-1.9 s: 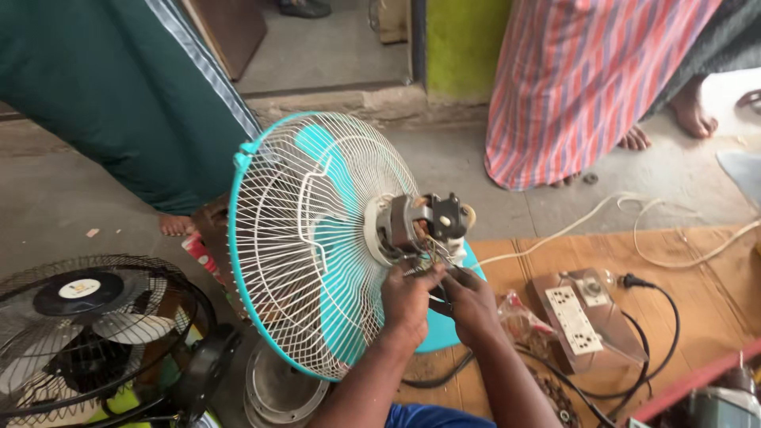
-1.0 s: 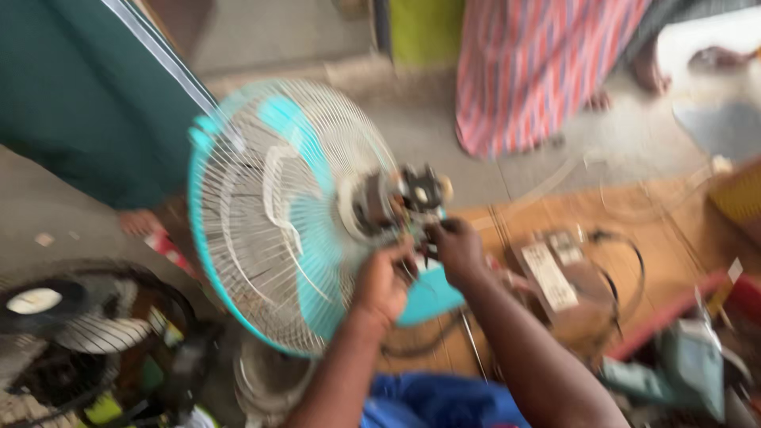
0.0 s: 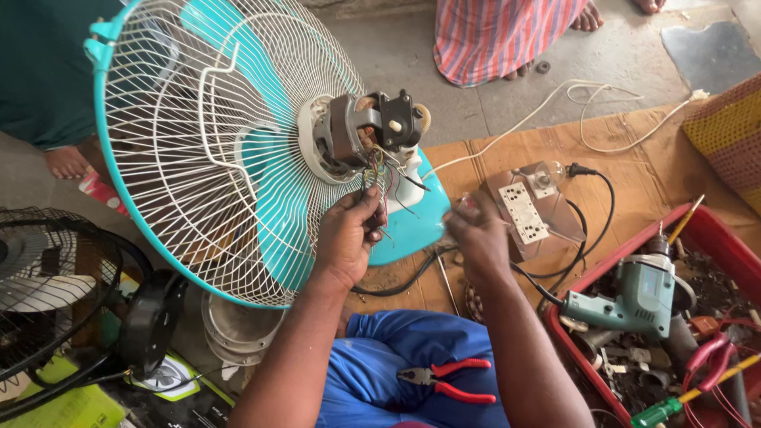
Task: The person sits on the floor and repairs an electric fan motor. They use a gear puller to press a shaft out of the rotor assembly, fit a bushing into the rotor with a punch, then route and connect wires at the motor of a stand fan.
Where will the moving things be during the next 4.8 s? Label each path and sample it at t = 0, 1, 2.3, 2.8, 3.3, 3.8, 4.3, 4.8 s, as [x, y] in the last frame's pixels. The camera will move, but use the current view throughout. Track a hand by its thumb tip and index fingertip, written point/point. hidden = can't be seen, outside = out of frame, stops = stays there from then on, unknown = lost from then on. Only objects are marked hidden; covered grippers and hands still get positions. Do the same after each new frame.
left hand: [372, 190]/[376, 198] [377, 197]/[381, 205] [380, 203]/[374, 195] [367, 187]/[376, 189] [378, 195]/[381, 190] [382, 189]/[388, 196] [381, 174]/[389, 179] [370, 189]/[375, 187]
right hand: [440, 222]/[442, 223] [400, 240]/[399, 242] [455, 211]/[451, 205] [413, 269]/[404, 263] [406, 223]/[386, 234] [392, 211]/[383, 231] [394, 242]/[389, 252] [395, 212]/[380, 208]

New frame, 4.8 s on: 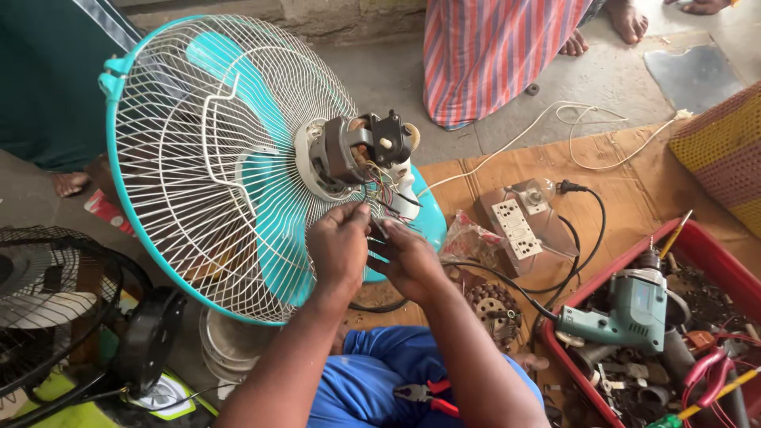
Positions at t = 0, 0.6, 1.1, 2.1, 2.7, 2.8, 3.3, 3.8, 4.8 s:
bundle of thin colored motor wires: [379, 193] [385, 188] [386, 189] [386, 190] [387, 191] [385, 189] [392, 182] [392, 185] [387, 195]
left hand: [366, 206]/[370, 203] [357, 202]/[364, 207] [363, 203]/[366, 202] [365, 208]/[372, 208] [360, 207]/[366, 210] [352, 205]/[361, 214] [390, 191]/[395, 191] [390, 198]/[397, 192] [372, 187]/[378, 192]
right hand: [391, 228]/[376, 225] [382, 198]/[376, 202] [402, 214]/[384, 224] [394, 229]/[383, 237] [394, 239]/[402, 237] [401, 232]/[416, 229] [395, 214]/[383, 208] [403, 200]/[394, 195] [403, 174]/[403, 175]

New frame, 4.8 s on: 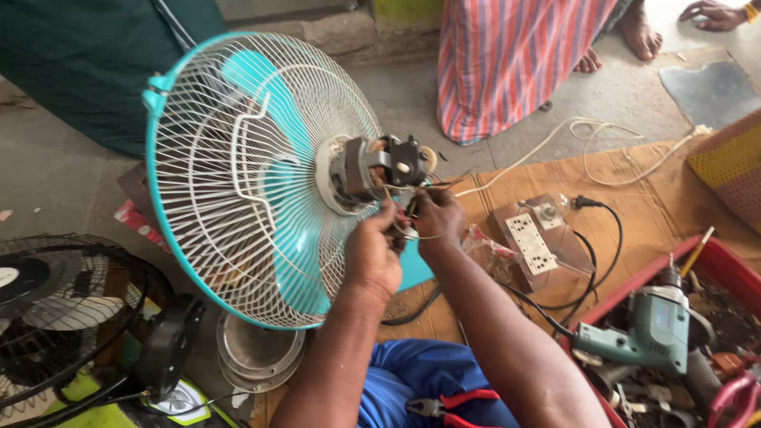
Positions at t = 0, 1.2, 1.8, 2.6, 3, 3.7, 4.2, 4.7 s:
left hand: [388, 199]/[393, 204] [409, 216]/[414, 218] [402, 220]/[412, 218] [389, 223]/[402, 226] [389, 225]/[402, 230] [388, 229]/[396, 238] [376, 231]/[386, 231] [414, 214]/[409, 203]
right hand: [418, 187]/[417, 188] [445, 244]/[432, 238] [426, 235]/[409, 249] [420, 237]/[403, 244] [423, 246]/[403, 237] [394, 264]/[407, 265] [473, 223]/[479, 221] [427, 226]/[420, 230]

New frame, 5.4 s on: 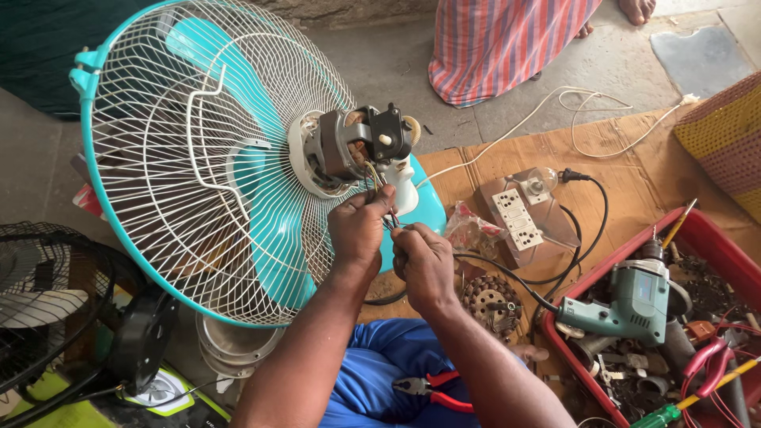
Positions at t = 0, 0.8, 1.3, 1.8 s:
left hand: [390, 191]/[393, 195] [392, 189]/[398, 192] [374, 208]/[380, 209] [364, 215]/[368, 217]
right hand: [400, 231]/[400, 247] [425, 417]/[426, 411] [425, 202]/[413, 210] [427, 186]/[421, 191]

